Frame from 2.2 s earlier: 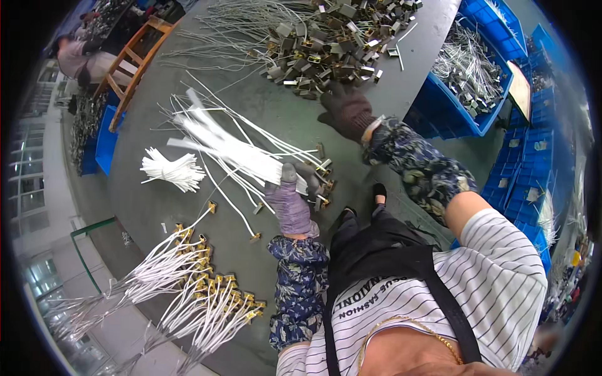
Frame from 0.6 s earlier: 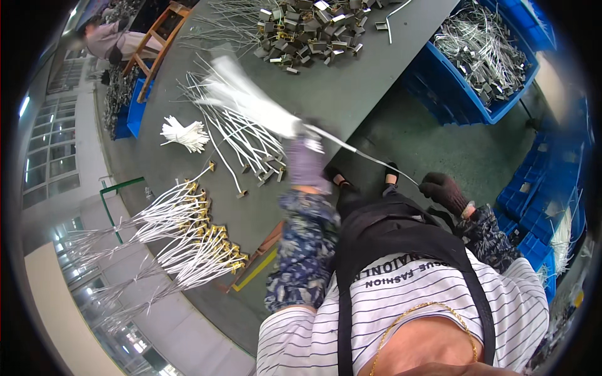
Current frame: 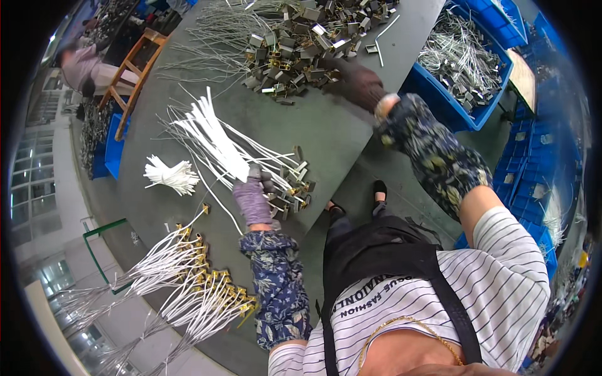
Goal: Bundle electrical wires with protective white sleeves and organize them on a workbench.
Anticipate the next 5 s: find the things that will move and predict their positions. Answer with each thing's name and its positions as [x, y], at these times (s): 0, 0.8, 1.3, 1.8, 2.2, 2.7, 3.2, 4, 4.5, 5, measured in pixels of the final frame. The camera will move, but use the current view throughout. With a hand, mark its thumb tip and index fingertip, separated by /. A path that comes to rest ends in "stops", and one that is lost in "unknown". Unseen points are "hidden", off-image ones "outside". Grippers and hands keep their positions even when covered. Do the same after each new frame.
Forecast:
bunch of long white sleeves: [218, 139] [316, 105] [276, 104] [245, 106] [216, 124] [229, 136] [290, 115] [361, 122] [221, 131] [221, 131]
bunch of sleeved wires with carbon blocks: [254, 162] [254, 162] [254, 162] [254, 162] [254, 162] [254, 162] [254, 162] [254, 162] [248, 162] [202, 166]
wire with carbon block: hidden [403, 158] [401, 171] [383, 166] [352, 158] hidden hidden hidden hidden hidden
left hand: [255, 165]/[260, 169] [352, 118]/[353, 122] [322, 109]/[323, 109] [301, 115]/[302, 113] [293, 135]/[295, 136] [267, 154]/[270, 158] [325, 125]/[324, 126] [381, 148]/[385, 159] [256, 160]/[255, 170] [241, 150]/[251, 154]
right hand: [325, 86]/[327, 65] [450, 236]/[455, 235] [458, 242]/[458, 238] [448, 228]/[449, 225] [416, 199]/[415, 192] [329, 101]/[332, 82] [452, 232]/[456, 231] [435, 216]/[434, 211] [309, 188]/[310, 160] [269, 225]/[268, 211]

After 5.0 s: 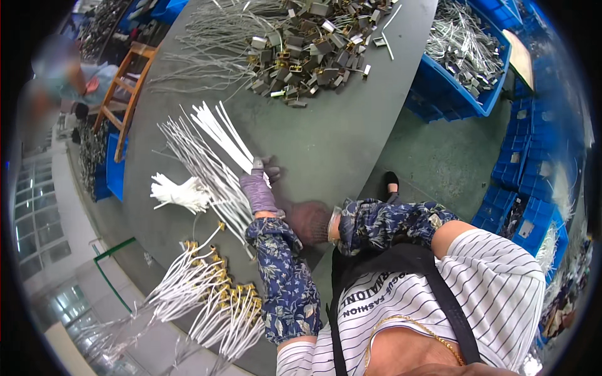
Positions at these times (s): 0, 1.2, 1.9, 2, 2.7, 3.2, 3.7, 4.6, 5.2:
bunch of long white sleeves: [229, 141] [323, 132] [355, 127] [277, 148] [278, 141] [312, 117] [309, 119] [330, 154] [289, 154]
bunch of sleeved wires with carbon blocks: [214, 180] [238, 209] stops
wire with carbon block: hidden [423, 185] [428, 184] [400, 182] [312, 122] stops
wire with carbon block: hidden hidden hidden hidden [345, 91] [400, 172] [424, 185] [407, 239] [411, 218]
left hand: [255, 159]/[264, 162] [352, 137]/[363, 142] [382, 149]/[388, 150] [330, 149]/[337, 148] [316, 146]/[324, 147] [355, 122]/[360, 122] [347, 123]/[348, 121] [358, 164]/[363, 164] [320, 150]/[325, 145]
right hand: [293, 234]/[289, 219] [464, 227]/[467, 232] [452, 208]/[452, 211] [448, 205]/[446, 206] [362, 112]/[364, 103] [464, 221]/[464, 220] [480, 234]/[480, 230] [474, 219]/[472, 214] [473, 235]/[473, 230]

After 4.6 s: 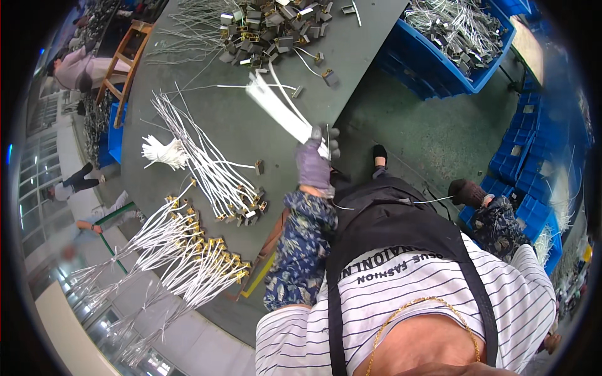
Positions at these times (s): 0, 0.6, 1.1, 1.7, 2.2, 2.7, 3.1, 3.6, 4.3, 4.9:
bunch of long white sleeves: [285, 115] [243, 114] [247, 106] [258, 126] [214, 116] [272, 91] [211, 92] [218, 119] [274, 77] [211, 98]
wire with carbon block: [367, 208] [371, 185] [366, 187] [347, 155] [229, 101] stops
wire with carbon block: hidden hidden hidden hidden [303, 55] [391, 158] [364, 144] [336, 143] [309, 95] [260, 103]
left hand: [312, 125]/[320, 126] [270, 110]/[281, 106] [284, 117]/[295, 118] [311, 143]/[317, 146] [253, 122]/[262, 125] [316, 99]/[323, 102] [256, 83]/[262, 81] [274, 112]/[286, 114] [312, 92]/[322, 94] [255, 90]/[263, 86]
right hand: [455, 203]/[454, 197] [454, 219]/[454, 214] [450, 220]/[448, 214] [404, 175]/[404, 167] [319, 92]/[322, 79] [443, 204]/[446, 206] [445, 195]/[447, 196] [420, 172]/[422, 170] [358, 90]/[363, 91] [447, 201]/[448, 199]

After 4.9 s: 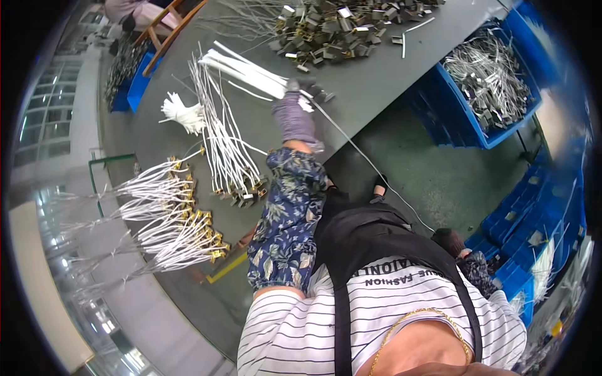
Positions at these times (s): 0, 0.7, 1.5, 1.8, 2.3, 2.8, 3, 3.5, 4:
bunch of long white sleeves: [252, 75] [232, 102] [225, 119] [276, 112] [232, 117] [212, 121] [264, 104] [253, 90] [276, 102]
wire with carbon block: [293, 96] [250, 93] [250, 93] [250, 93] [250, 93] [250, 93] hidden hidden hidden
wire with carbon block: [367, 160] [353, 168] [348, 174] [363, 184] [351, 178] [344, 179] [318, 146] hidden hidden
left hand: [294, 82]/[301, 82] [259, 98]/[266, 98] [252, 112]/[259, 111] [306, 121]/[313, 126] [258, 114]/[267, 114] [252, 121]/[266, 120] [291, 134]/[287, 147] [273, 115]/[281, 119] [313, 119]/[323, 122]
right hand: [434, 241]/[435, 241] [432, 238]/[434, 239] [435, 237]/[436, 238] [437, 239]/[436, 238] [436, 238]/[437, 237] [414, 220]/[416, 219] [356, 162]/[357, 158] [326, 64]/[329, 49] [338, 77]/[351, 54]

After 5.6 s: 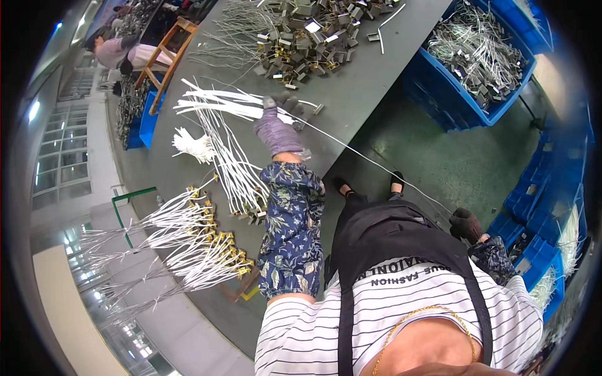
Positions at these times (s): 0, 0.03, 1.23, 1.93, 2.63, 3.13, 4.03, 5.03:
bunch of long white sleeves: [233, 106] [237, 105] [295, 101] [232, 98] [248, 115] [312, 105] [250, 109] [230, 107]
wire with carbon block: hidden hidden [335, 96] [364, 151] [365, 160] [361, 157] [288, 130] hidden
left hand: [269, 98]/[278, 97] [283, 101]/[291, 103] [318, 117]/[330, 119] [273, 94]/[282, 93] [283, 116]/[295, 124] [327, 134]/[328, 145] [276, 126]/[286, 127] [263, 93]/[274, 91]
right hand: [450, 219]/[452, 220] [448, 218]/[450, 219] [349, 147]/[355, 142] [442, 219]/[443, 220] [440, 216]/[441, 217] [428, 207]/[429, 207] [322, 85]/[323, 75] [448, 230]/[447, 226]

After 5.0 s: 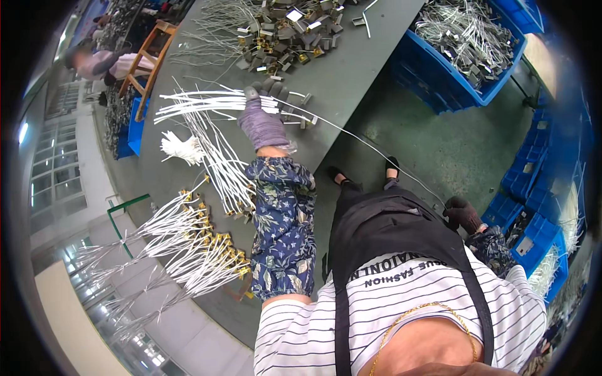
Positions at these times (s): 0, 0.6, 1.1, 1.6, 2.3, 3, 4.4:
bunch of long white sleeves: [214, 104] [304, 86] [250, 93] [246, 98] [245, 79] [289, 101] [239, 104]
wire with carbon block: [367, 144] [371, 143] [301, 123] [295, 120] [255, 110] [255, 110] hidden
wire with carbon block: hidden hidden hidden hidden hidden [326, 90] [327, 139]
left hand: [248, 87]/[259, 84] [319, 107]/[334, 112] [288, 113]/[291, 119] [279, 108]/[285, 114] [254, 100]/[258, 111] [315, 110]/[328, 104] [280, 113]/[285, 126]
right hand: [448, 213]/[447, 209] [430, 191]/[428, 189] [344, 145]/[338, 128] [327, 151]/[328, 128] [305, 123]/[310, 93] [372, 134]/[371, 130] [386, 163]/[387, 157]

